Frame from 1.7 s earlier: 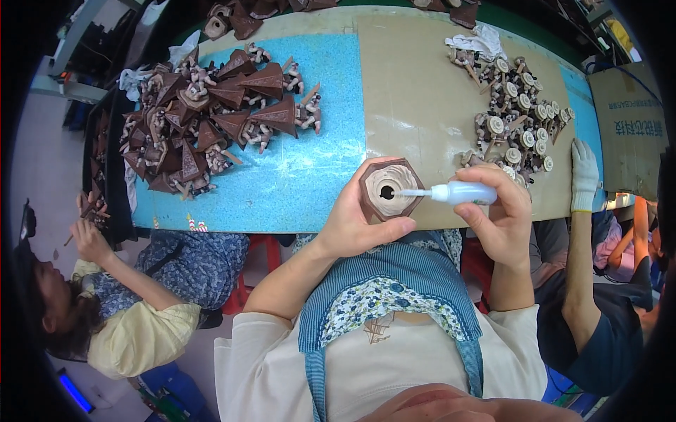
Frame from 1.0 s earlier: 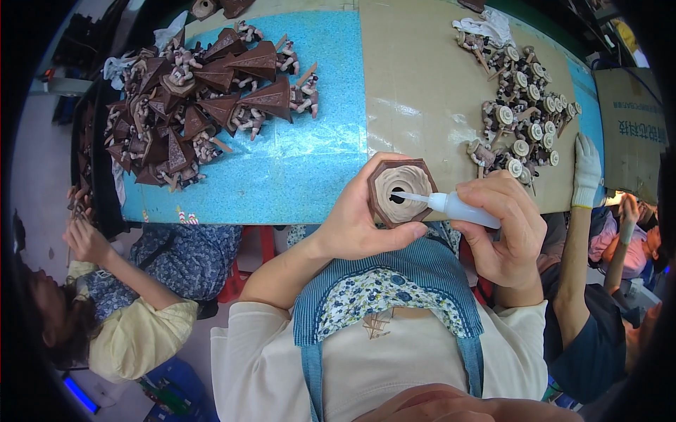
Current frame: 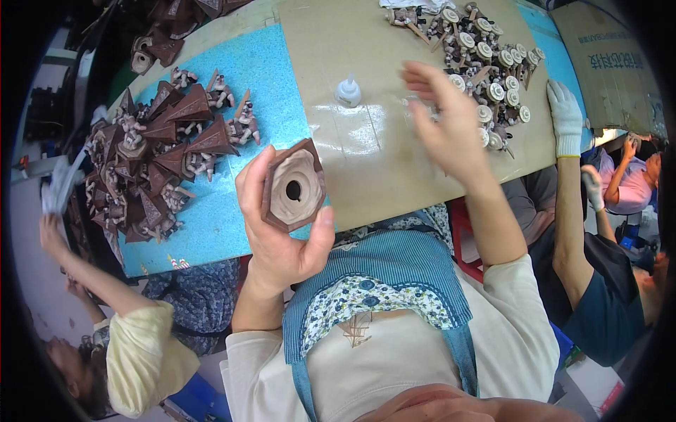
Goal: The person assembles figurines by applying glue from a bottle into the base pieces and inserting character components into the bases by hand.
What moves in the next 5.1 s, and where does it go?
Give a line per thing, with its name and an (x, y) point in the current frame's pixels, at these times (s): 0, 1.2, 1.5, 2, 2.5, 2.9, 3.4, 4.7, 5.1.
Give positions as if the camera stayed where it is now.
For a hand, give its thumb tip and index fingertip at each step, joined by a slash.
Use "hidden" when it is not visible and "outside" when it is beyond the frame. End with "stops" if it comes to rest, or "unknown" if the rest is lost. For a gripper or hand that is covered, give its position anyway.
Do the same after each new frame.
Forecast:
brown hexagonal cone base: (294, 188) (280, 174) (232, 179) (261, 167) (335, 202) (327, 189) (377, 204) (347, 210) (163, 79)
small warrior figure with sword: hidden (429, 147) (430, 146) (432, 151) (404, 182) (432, 174) (405, 210) (379, 188) (179, 68)
left hand: (326, 209)/(263, 152) (330, 151)/(234, 188) (302, 133)/(183, 210) (331, 185)/(207, 174) (387, 218)/(348, 173) (369, 226)/(335, 161) (398, 238)/(378, 172) (361, 249)/(361, 174) (183, 81)/(153, 61)
right hand: (412, 106)/(410, 72) (406, 162)/(419, 126) (409, 168)/(421, 140) (418, 164)/(424, 139) (397, 198)/(388, 182) (408, 198)/(415, 166) (400, 222)/(389, 208) (412, 188)/(377, 181) (353, 117)/(350, 72)

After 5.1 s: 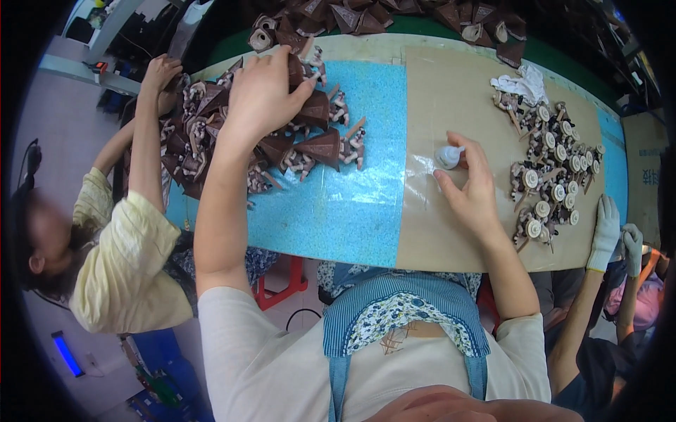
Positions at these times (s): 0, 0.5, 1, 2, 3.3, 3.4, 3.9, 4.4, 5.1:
small translucent glue bottle: (448, 157) (450, 161) (509, 161) (488, 255) (470, 177) (458, 159) (446, 158) stops
brown hexagonal cone base: (294, 71) (315, 70) stops
small warrior figure with sword: (314, 70) (333, 83) stops
brown hexagonal cone base: hidden (313, 23) (420, 114) (425, 239) (412, 233) (410, 226) (409, 203) (400, 205) (402, 210)
small warrior figure with sword: hidden hidden hidden (525, 181) (525, 181) (525, 181) (525, 181) (518, 191) (506, 209)
left hand: (311, 82)/(286, 49) (327, 12)/(303, 24) (389, 111)/(398, 101) (443, 274)/(428, 211) (417, 257)/(416, 203) (413, 252)/(414, 194) (430, 221)/(396, 174) (445, 225)/(371, 196) (441, 249)/(370, 183)
right hand: (442, 176)/(454, 138) (446, 172)/(448, 154) (499, 159)/(506, 136) (482, 262)/(492, 237) (462, 185)/(468, 158) (449, 171)/(452, 144) (545, 195)/(536, 160) (534, 200)/(516, 177) (495, 218)/(513, 196)

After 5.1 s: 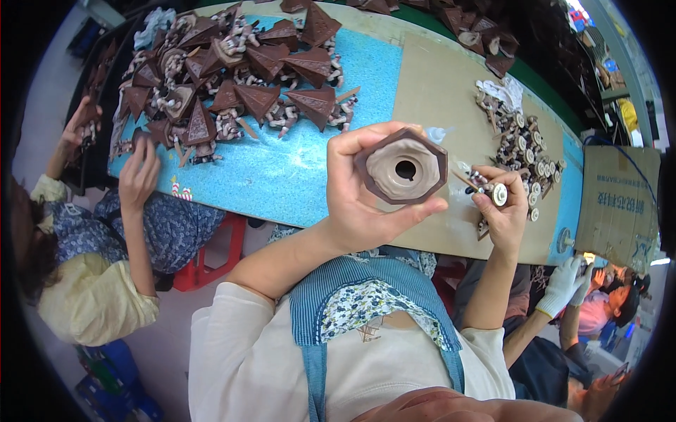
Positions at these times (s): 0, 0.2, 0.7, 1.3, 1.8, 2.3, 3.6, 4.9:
brown hexagonal cone base: (405, 169) (397, 172) (396, 213) (417, 217) (429, 233) (425, 234) (417, 231) (353, 65)
small warrior figure with sword: (487, 189) (473, 196) (461, 225) (483, 230) (455, 243) (451, 243) (450, 222) (372, 70)
left hand: (434, 215)/(381, 134) (419, 218)/(400, 140) (436, 239)/(421, 183) (427, 261)/(428, 196) (437, 270)/(443, 213) (439, 277)/(445, 222) (431, 265)/(437, 216) (380, 47)/(369, 25)
right hand: (469, 199)/(487, 182) (448, 213)/(464, 189) (440, 241)/(443, 223) (459, 241)/(474, 222) (451, 256)/(458, 240) (443, 259)/(451, 244) (443, 220)/(444, 215) (417, 151)/(424, 133)

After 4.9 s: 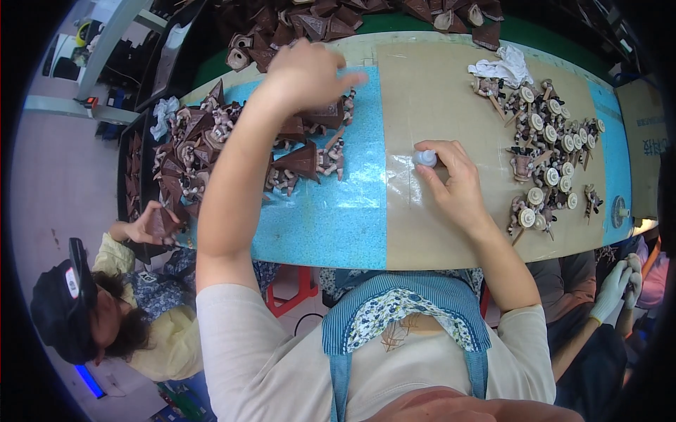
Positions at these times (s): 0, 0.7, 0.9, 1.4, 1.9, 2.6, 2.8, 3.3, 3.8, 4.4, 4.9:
small translucent glue bottle: (426, 159) (500, 153) (511, 180) (499, 233) (456, 271) (478, 260) (475, 215) (443, 134) (433, 140) stops
brown hexagonal cone base: hidden (414, 173) (417, 185) (407, 232) (413, 252) (415, 250) (401, 249) (390, 229) (366, 221) (371, 232) (382, 218)
small warrior figure with sword: hidden hidden hidden hidden hidden hidden hidden hidden (536, 215) (484, 194) (481, 188)
left hand: (351, 76)/(334, 57) (397, 146)/(402, 145) (417, 196)/(414, 187) (430, 255)/(410, 204) (437, 292)/(427, 227) (438, 288)/(425, 229) (418, 278)/(399, 228) (404, 251)/(372, 209) (393, 235)/(349, 224) (398, 236)/(352, 232) (418, 232)/(359, 206)
right hand: (421, 171)/(421, 150) (483, 156)/(492, 130) (498, 176)/(506, 146) (488, 239)/(493, 211) (456, 278)/(464, 257) (472, 263)/(485, 245) (475, 219)/(483, 185) (450, 135)/(457, 104) (536, 203)/(552, 185) (475, 195)/(477, 176) (472, 208)/(473, 190)

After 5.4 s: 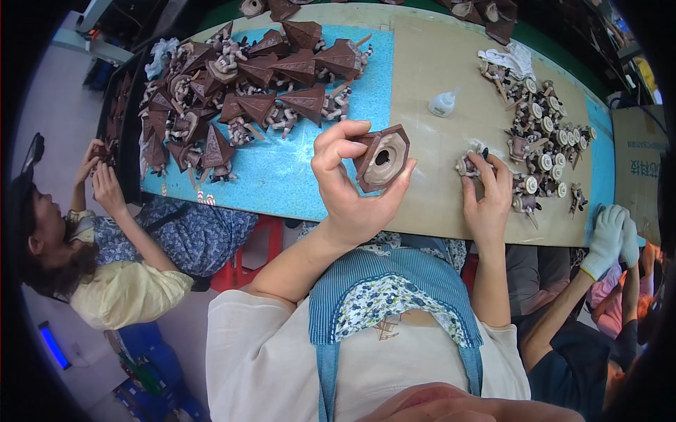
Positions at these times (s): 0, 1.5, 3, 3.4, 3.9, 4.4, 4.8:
brown hexagonal cone base: (381, 158) (398, 170) (419, 173) (407, 181) (407, 178) (423, 187) (432, 203)
small warrior figure with sword: (474, 165) (455, 187) (464, 195) (454, 197) (494, 186) (498, 184) (472, 201)
left hand: (410, 167)/(362, 146) (429, 195)/(403, 154) (449, 205)/(429, 159) (434, 204)/(418, 166) (429, 226)/(415, 152) (441, 228)/(433, 166) (447, 243)/(444, 181)
right hand: (470, 182)/(474, 158) (438, 194)/(452, 173) (451, 199)/(458, 177) (439, 206)/(452, 185) (478, 193)/(492, 172) (481, 196)/(494, 171) (458, 216)/(468, 190)

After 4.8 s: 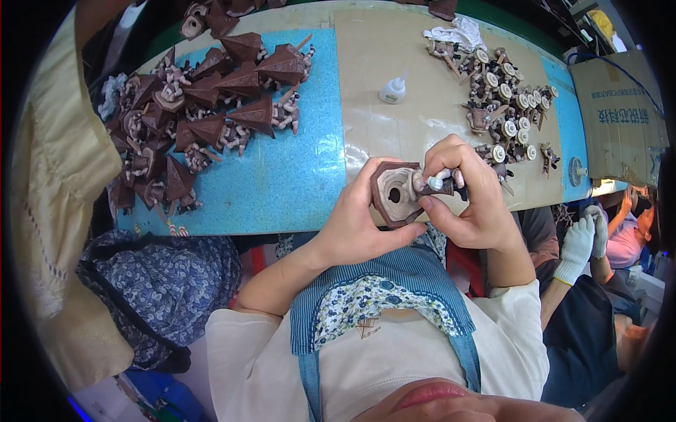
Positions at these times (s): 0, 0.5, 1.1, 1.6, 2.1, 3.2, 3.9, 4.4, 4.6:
small translucent glue bottle: (393, 91) (393, 91) (393, 91) (393, 91) (393, 91) (393, 91) (393, 91) (416, 113) (419, 123)
brown hexagonal cone base: (398, 193) (400, 190) (401, 205) (393, 200) (396, 198) (382, 217) (193, 125) hidden hidden
small warrior figure with sword: (439, 184) (417, 202) (417, 219) (407, 186) (413, 189) (393, 200) (228, 110) hidden hidden
left hand: (422, 229)/(407, 168) (422, 217)/(401, 158) (424, 227)/(408, 168) (421, 237)/(414, 175) (419, 231)/(411, 176) (387, 255)/(412, 200) (226, 145)/(191, 110) (195, 90)/(179, 47) (227, 24)/(220, 5)
right hand: (428, 201)/(433, 174) (416, 215)/(424, 191) (415, 231)/(416, 209) (409, 196)/(402, 172) (414, 190)/(409, 173) (391, 211)/(381, 196) (404, 113)/(426, 68) (416, 123)/(418, 105) (418, 135)/(422, 114)

